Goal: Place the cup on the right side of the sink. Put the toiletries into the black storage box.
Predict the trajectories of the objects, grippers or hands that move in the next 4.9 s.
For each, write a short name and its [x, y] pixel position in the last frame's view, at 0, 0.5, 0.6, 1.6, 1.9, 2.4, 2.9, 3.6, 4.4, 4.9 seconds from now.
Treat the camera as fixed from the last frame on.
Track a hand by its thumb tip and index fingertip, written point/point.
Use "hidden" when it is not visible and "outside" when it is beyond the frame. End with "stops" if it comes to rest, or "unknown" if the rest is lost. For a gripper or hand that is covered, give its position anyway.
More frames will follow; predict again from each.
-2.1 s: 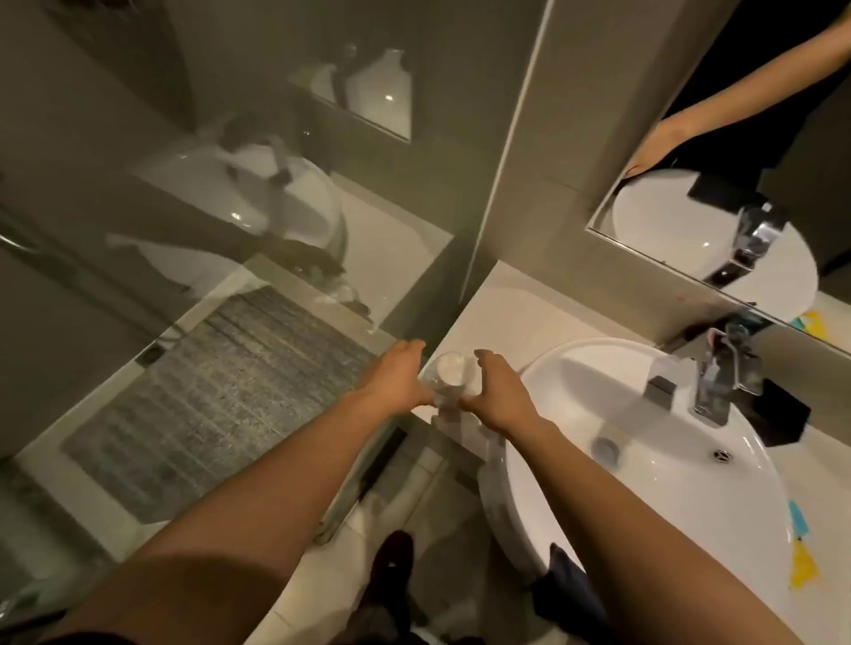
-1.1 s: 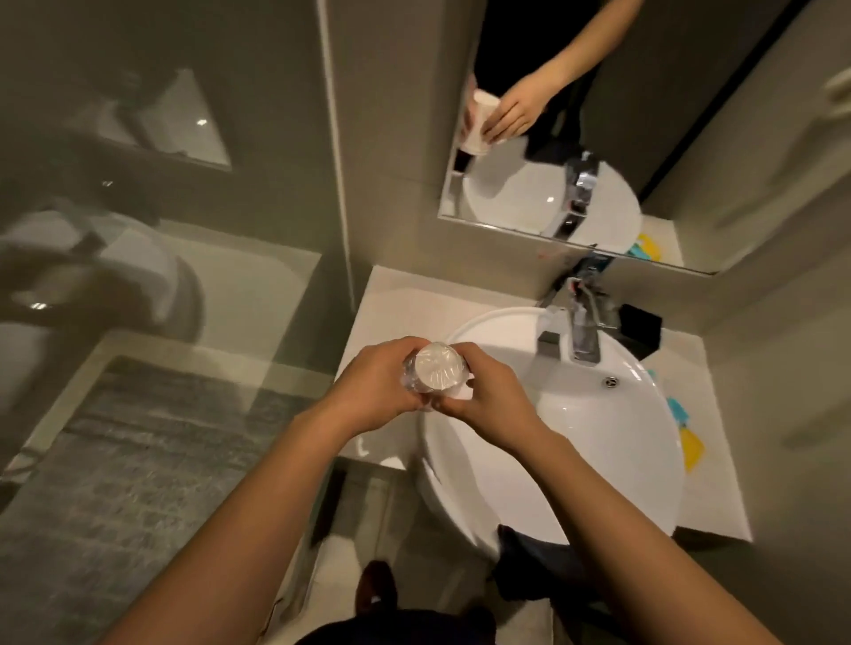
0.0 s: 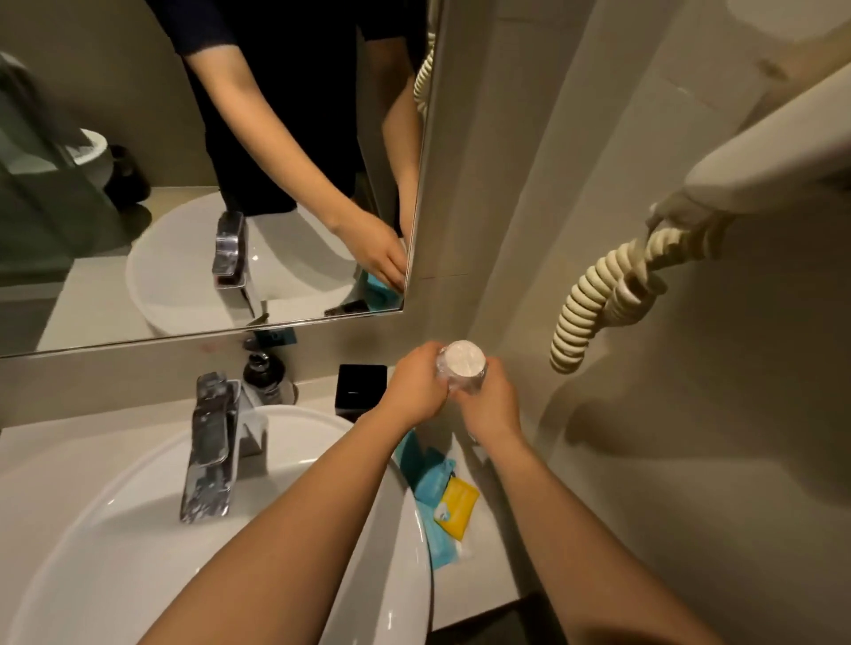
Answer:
plastic-wrapped white cup: [461, 364] [441, 352] [443, 354] [413, 377] stops
long blue toiletry packet: [423, 505] [423, 505] [423, 505] [423, 505] [423, 505] [417, 486] [414, 447] [344, 349] [347, 360] [347, 360]
translucent white toiletry packet: hidden hidden hidden hidden hidden hidden hidden hidden [422, 442] [439, 474]
left hand: [451, 379]/[449, 354] [440, 367]/[437, 358] [440, 369]/[436, 358] [263, 538]/[259, 516] [257, 562]/[248, 532] [327, 453]/[289, 425] stops
right hand: [452, 386]/[469, 362] [443, 374]/[459, 362] [444, 374]/[460, 364] [420, 495]/[422, 476] [429, 488]/[430, 474] [397, 454]/[413, 441] [414, 414]/[421, 412] [350, 327]/[355, 324] [424, 398]/[427, 395] [432, 448]/[446, 435]

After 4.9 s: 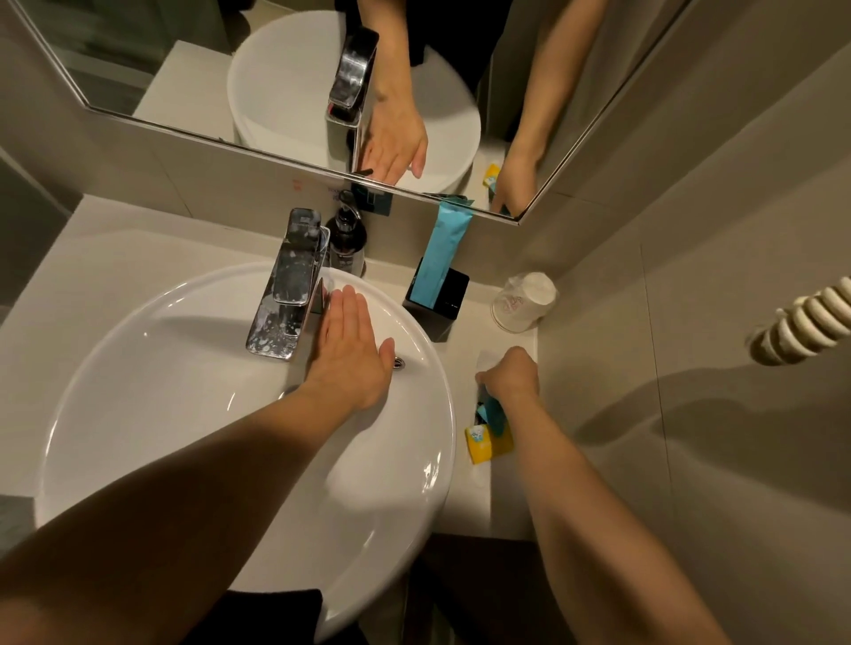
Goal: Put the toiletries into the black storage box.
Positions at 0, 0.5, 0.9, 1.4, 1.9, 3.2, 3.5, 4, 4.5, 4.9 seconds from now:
translucent white toiletry packet: [480, 403] [499, 369] [506, 237] [465, 262] [456, 266] [461, 256] stops
small blue sachet: [493, 415] [493, 415] [493, 415] [493, 415] [493, 415] [497, 329] [469, 285] [429, 285] hidden hidden
right hand: [480, 376]/[498, 369] [529, 332]/[527, 344] [550, 189]/[553, 203] [484, 228]/[488, 241] [472, 244]/[477, 245] [515, 320]/[509, 339] [492, 270]/[488, 281] [457, 278]/[448, 286] [444, 295]/[441, 295] [453, 295]/[454, 285]

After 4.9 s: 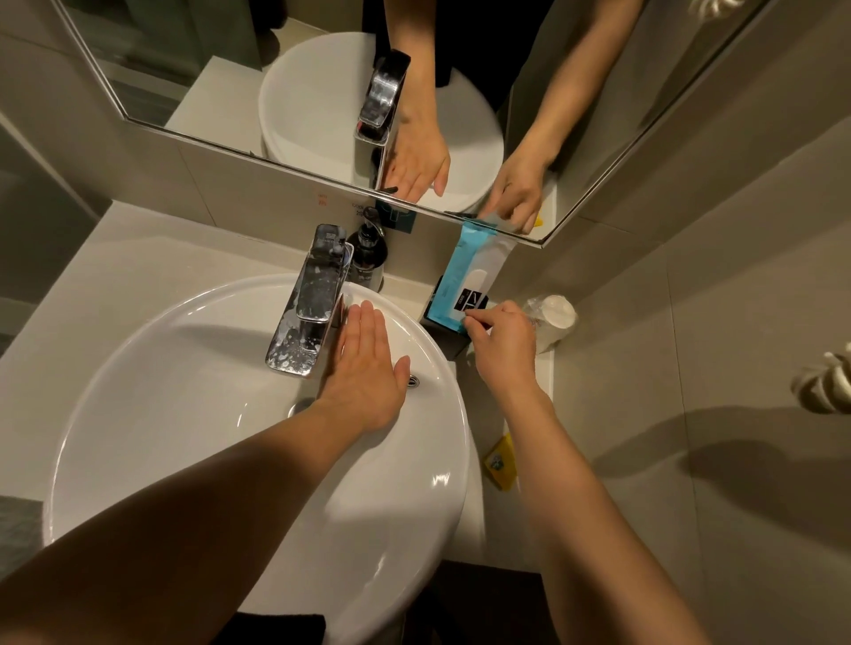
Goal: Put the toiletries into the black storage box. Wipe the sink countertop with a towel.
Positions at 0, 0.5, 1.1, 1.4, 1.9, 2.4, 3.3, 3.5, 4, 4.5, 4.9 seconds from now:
small yellow sachet: [501, 463] [507, 463] [508, 412] [496, 305] [453, 323] [450, 327] hidden hidden hidden hidden hidden
dark towel: [273, 629] [273, 629] [273, 629] [273, 629] [273, 629] [273, 629] [273, 629] outside outside outside outside
left hand: [404, 353]/[371, 309] [404, 354]/[371, 311] [403, 352]/[371, 308] [404, 352]/[371, 309] [403, 352]/[371, 308] [403, 353]/[371, 309] [252, 524]/[259, 487] [225, 606]/[217, 567] outside/[146, 637] outside outside
right hand: [471, 314]/[472, 304] [520, 445]/[526, 438] [536, 409]/[530, 414] [528, 297]/[517, 298] [471, 319]/[462, 321] [467, 322]/[462, 316] [314, 571]/[326, 546] [287, 627]/[318, 592] [270, 625]/[288, 633] [107, 437]/[88, 448] [80, 223]/[72, 230]

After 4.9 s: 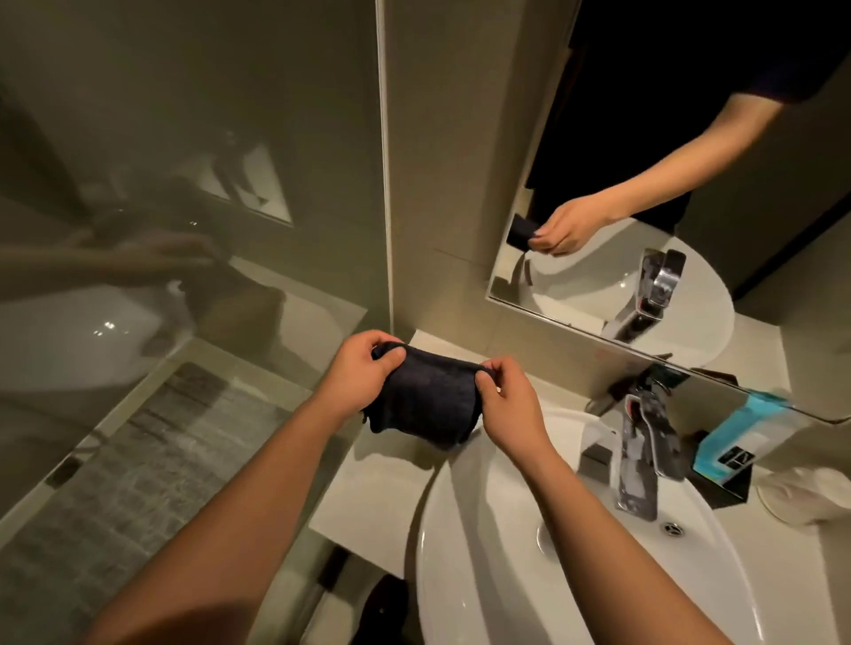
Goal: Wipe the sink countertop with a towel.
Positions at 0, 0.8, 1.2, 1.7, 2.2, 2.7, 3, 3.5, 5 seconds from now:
dark towel: [425, 395] [436, 366] [431, 367] [403, 414] [364, 496] [343, 579] [369, 448] [465, 369] [376, 508]
left hand: [401, 351]/[405, 350] [453, 386]/[449, 352] [439, 382]/[441, 357] [406, 427]/[412, 404] [362, 520]/[373, 488] [327, 571]/[349, 576] [356, 420]/[375, 435] [476, 377]/[487, 372] [404, 533]/[413, 509]
right hand: [483, 374]/[480, 379] [494, 420]/[540, 410] [502, 435]/[543, 421] [501, 440]/[542, 422] [505, 446]/[541, 422] [510, 446]/[542, 420] [513, 448]/[542, 422] [513, 448]/[542, 420] [520, 451]/[540, 422]

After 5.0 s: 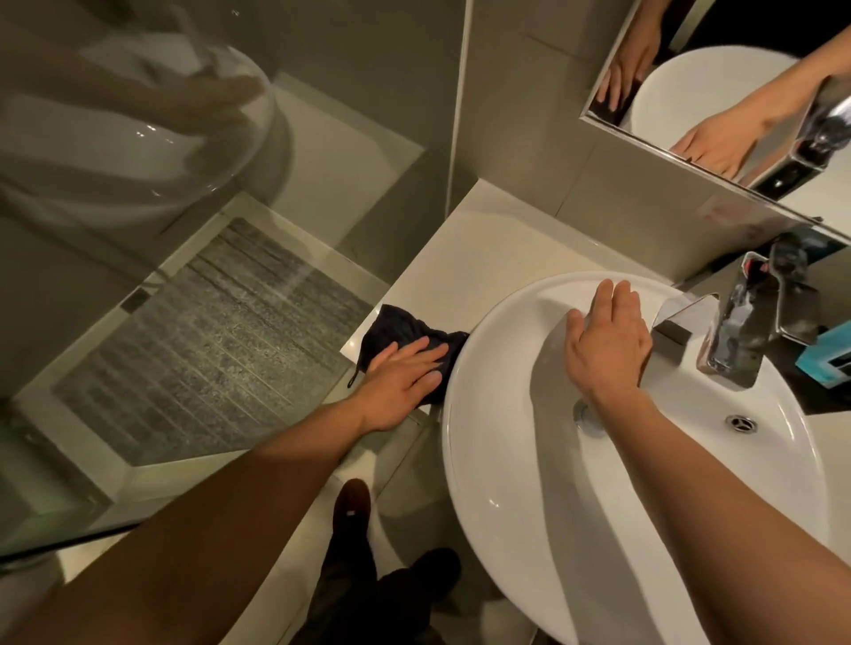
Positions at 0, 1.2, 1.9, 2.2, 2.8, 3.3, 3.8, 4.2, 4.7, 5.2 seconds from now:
dark towel: [410, 348] [434, 312] [605, 252] [588, 250] [506, 263] [435, 316] [396, 397] [398, 495] [515, 622] [526, 624]
left hand: [436, 372]/[448, 355] [430, 278]/[447, 298] [615, 283]/[629, 292] [593, 279]/[613, 287] [519, 293]/[543, 287] [460, 339]/[480, 317] [429, 412]/[438, 384] [380, 462]/[408, 452] [498, 492]/[569, 544] [491, 580]/[514, 560]
right hand: [581, 311]/[612, 286] [590, 309]/[615, 284] [588, 308]/[613, 281] [588, 307]/[615, 279] [586, 310]/[611, 285] [586, 313]/[610, 289] [580, 320]/[592, 320] [519, 469]/[503, 437] [570, 632]/[552, 628] outside

